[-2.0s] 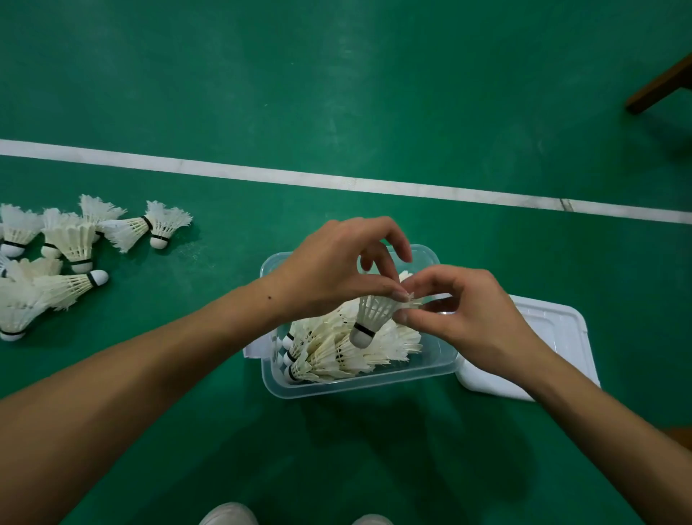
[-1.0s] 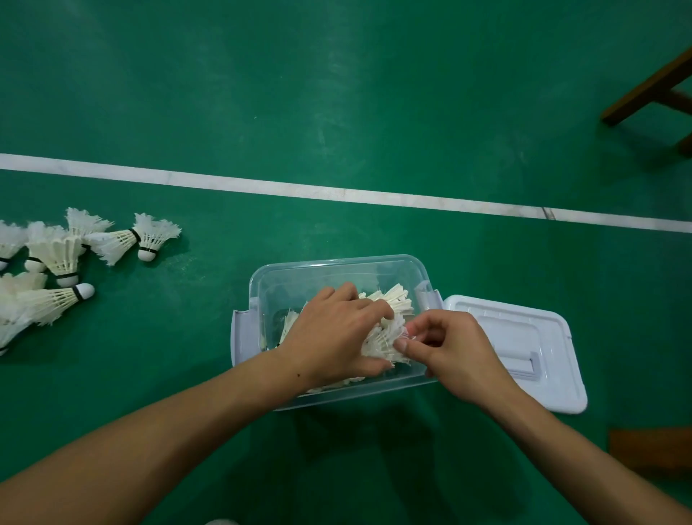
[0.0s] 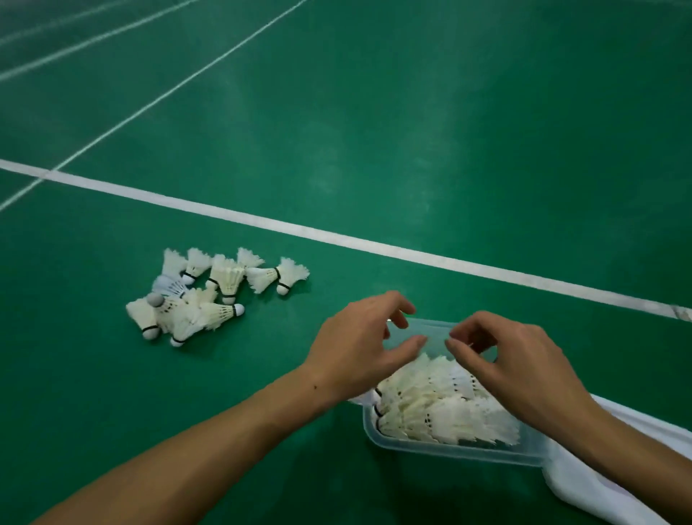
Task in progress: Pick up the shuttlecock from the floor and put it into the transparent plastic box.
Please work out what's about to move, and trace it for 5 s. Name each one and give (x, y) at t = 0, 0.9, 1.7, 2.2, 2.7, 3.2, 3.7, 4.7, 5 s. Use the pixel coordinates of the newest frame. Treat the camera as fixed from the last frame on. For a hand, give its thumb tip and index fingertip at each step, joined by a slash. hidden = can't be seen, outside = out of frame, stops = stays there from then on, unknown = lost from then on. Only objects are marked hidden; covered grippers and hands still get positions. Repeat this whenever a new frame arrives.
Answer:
white shuttlecock: (290, 275) (290, 275) (382, 278) (425, 343) (388, 355) (388, 347) stops
white shuttlecock: (262, 278) (262, 278) (276, 268) (362, 285) (373, 295) (384, 303) (417, 306) (405, 350) (406, 346)
white shuttlecock: (229, 281) hidden (257, 287) (331, 315) (342, 323) (358, 335) (393, 354) (381, 306) (388, 311)
left hand: (428, 336)/(413, 311) (248, 271)/(229, 260) (268, 262)/(267, 263) (343, 278)/(347, 271) (354, 289)/(359, 284) (371, 294)/(375, 293) (412, 305)/(408, 305) (389, 320)/(382, 313) (392, 327)/(388, 325)
right hand: (445, 344)/(455, 346) (288, 270)/(294, 250) (385, 284)/(388, 265) (427, 350)/(441, 338) (388, 351)/(391, 348) (420, 336)/(423, 324) (419, 323)/(429, 316) (412, 346)/(420, 354) (416, 341)/(433, 338)

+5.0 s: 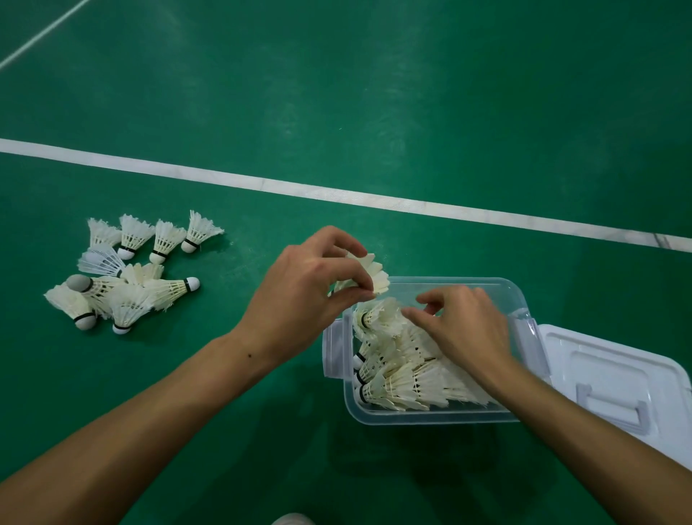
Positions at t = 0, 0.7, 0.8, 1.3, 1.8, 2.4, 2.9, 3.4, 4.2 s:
white shuttlecock: (365, 276) (432, 299) (427, 309) (408, 304) (406, 309) (396, 311) hidden hidden hidden
white shuttlecock: (171, 291) (171, 291) (171, 291) (171, 291) (171, 291) (171, 291) (171, 291) (151, 296) (186, 260)
white shuttlecock: (128, 310) (128, 310) (128, 310) (128, 310) (128, 310) (128, 310) hidden hidden (175, 288)
cream shuttlecock: (142, 274) (142, 274) (142, 274) (142, 274) (142, 274) (142, 274) (142, 274) (138, 275) (250, 268)
left hand: (372, 294)/(366, 293) (395, 310)/(396, 281) (388, 325)/(391, 296) (387, 321)/(389, 300) (396, 318)/(390, 305) (330, 269)/(320, 258) (125, 302)/(111, 294) (156, 309)/(128, 275) (189, 281)/(174, 280)
right hand: (400, 304)/(419, 297) (440, 318)/(445, 312) (437, 326)/(442, 322) (411, 318)/(410, 316) (400, 328)/(398, 319) (368, 269)/(372, 267) (169, 281)/(182, 278) (165, 298)/(146, 280) (245, 278)/(255, 265)

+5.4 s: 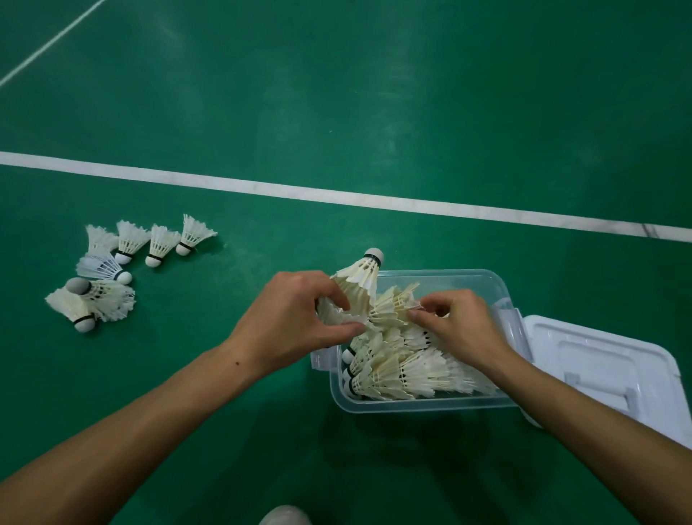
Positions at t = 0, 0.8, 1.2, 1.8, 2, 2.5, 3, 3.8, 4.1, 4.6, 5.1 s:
white shuttlecock: (359, 278) (442, 275) (444, 298) (420, 303) (422, 298) hidden hidden hidden hidden hidden hidden
white shuttlecock: (337, 314) (395, 319) (367, 314) (367, 316) (380, 310) (430, 289) (454, 300) (452, 304) hidden hidden hidden
left hand: (368, 325)/(346, 308) (428, 339)/(420, 306) (391, 340)/(384, 288) (394, 346)/(386, 283) (406, 336)/(394, 270) (434, 329)/(427, 247) (395, 324)/(391, 292) (407, 300)/(400, 266) (349, 293)/(335, 270) (131, 288)/(118, 278) (113, 273)/(96, 254)
right hand: (408, 311)/(411, 311) (459, 268)/(457, 260) (455, 298)/(469, 296) (422, 298)/(433, 302) (451, 293)/(459, 287) (444, 297)/(448, 299) (463, 302)/(465, 310) (466, 278)/(478, 277) (380, 296)/(386, 282) (193, 261)/(206, 254) (182, 233)/(191, 210)

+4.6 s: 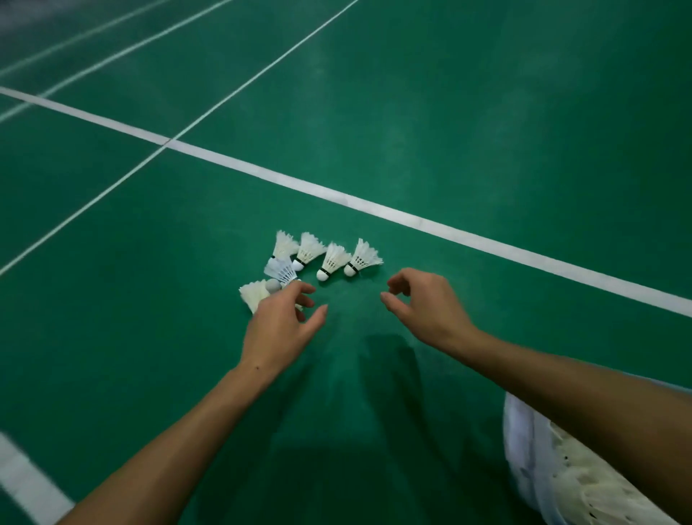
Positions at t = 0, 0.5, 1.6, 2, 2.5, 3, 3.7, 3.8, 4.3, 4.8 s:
white shuttlecock: (362, 258) (358, 258) (610, 335) outside (626, 464) (565, 454) (636, 481) (636, 481) hidden hidden
white shuttlecock: (254, 294) hidden (350, 285) (537, 357) (558, 401) (547, 420) (609, 406) (618, 410) (589, 451) (558, 441)
white shuttlecock: hidden hidden hidden (595, 323) (632, 370) (609, 388) (653, 357) (662, 366) (617, 361) (626, 386)
left hand: (326, 307)/(315, 293) (299, 282)/(289, 262) (358, 238)/(343, 258) (602, 311)/(574, 320) (627, 355)/(592, 366) (605, 375)/(572, 387) (653, 354)/(617, 364) (665, 364)/(626, 370) (612, 360)/(582, 371) (624, 385)/(595, 393)
right hand: (382, 295)/(391, 289) (358, 258)/(369, 237) (625, 338)/(630, 308) outside (643, 474)/(661, 440) (555, 446)/(587, 430) (653, 455)/(665, 450) (662, 458)/(675, 454) (648, 486)/(642, 470) (599, 476)/(589, 454)

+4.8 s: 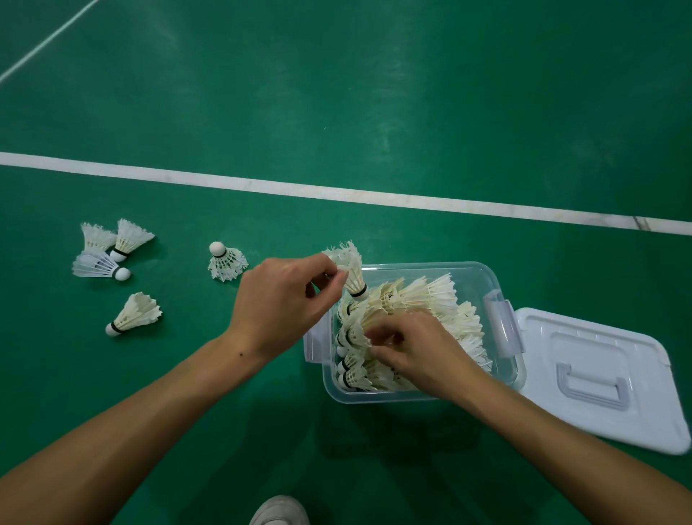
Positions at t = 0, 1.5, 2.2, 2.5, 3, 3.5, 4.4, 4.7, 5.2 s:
white shuttlecock: (226, 261) (226, 261) (226, 261) (226, 261) (216, 265) (219, 263) (413, 274) (430, 304) (408, 320)
bluish-white shuttlecock: (99, 265) (99, 265) (99, 265) (99, 265) (99, 265) (95, 270) (360, 293) (333, 301) (338, 291)
white shuttlecock: (348, 270) (388, 329) hidden hidden hidden hidden hidden hidden hidden
cream shuttlecock: (135, 314) (135, 314) (135, 314) (135, 314) (134, 303) (112, 272) (376, 320) (355, 322) (335, 325)
left hand: (345, 268)/(334, 282) (375, 335)/(367, 312) (265, 286)/(259, 275) (153, 312)/(139, 300) (152, 310)/(131, 296) (130, 279)/(103, 270) (375, 353)/(384, 300) (352, 349)/(357, 304) (343, 352)/(338, 308)
right hand: (368, 346)/(366, 333) (390, 339)/(400, 343) (319, 291)/(329, 283) (236, 266)/(247, 261) (186, 260)/(209, 236) (210, 264)/(207, 237) (404, 278)/(380, 255) (434, 300)/(446, 283) (418, 343)/(421, 337)

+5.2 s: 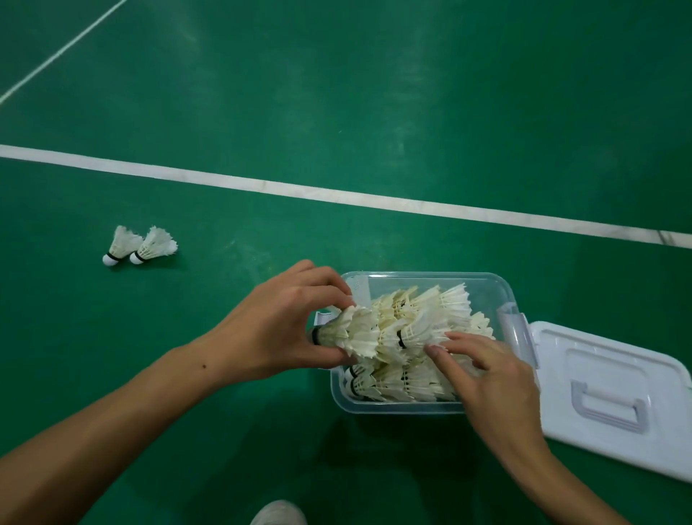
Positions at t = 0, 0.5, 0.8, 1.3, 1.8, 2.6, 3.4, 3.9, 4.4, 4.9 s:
bluish-white shuttlecock: (351, 298) (354, 301) (371, 300) (417, 322) (485, 315) (444, 334) (428, 339) (428, 339) (428, 339) hidden
cream shuttlecock: (348, 332) (351, 337) (362, 340) (387, 357) (383, 346) (398, 341) (522, 320) (465, 335) (463, 337) hidden
left hand: (355, 361)/(352, 315) (360, 365)/(358, 319) (371, 369)/(369, 321) (386, 385)/(404, 336) (392, 375)/(389, 327) (414, 365)/(399, 323) (386, 361)/(387, 311) (394, 335)/(398, 304) (393, 343)/(391, 283) (234, 283)/(230, 266)
right hand: (431, 354)/(434, 348) (431, 352)/(437, 356) (425, 362)/(434, 345) (427, 341)/(415, 307) (506, 340)/(508, 331) (449, 358)/(456, 344) (535, 329)/(533, 333) (467, 350)/(484, 355) (494, 337)/(503, 327) (276, 289)/(287, 289)

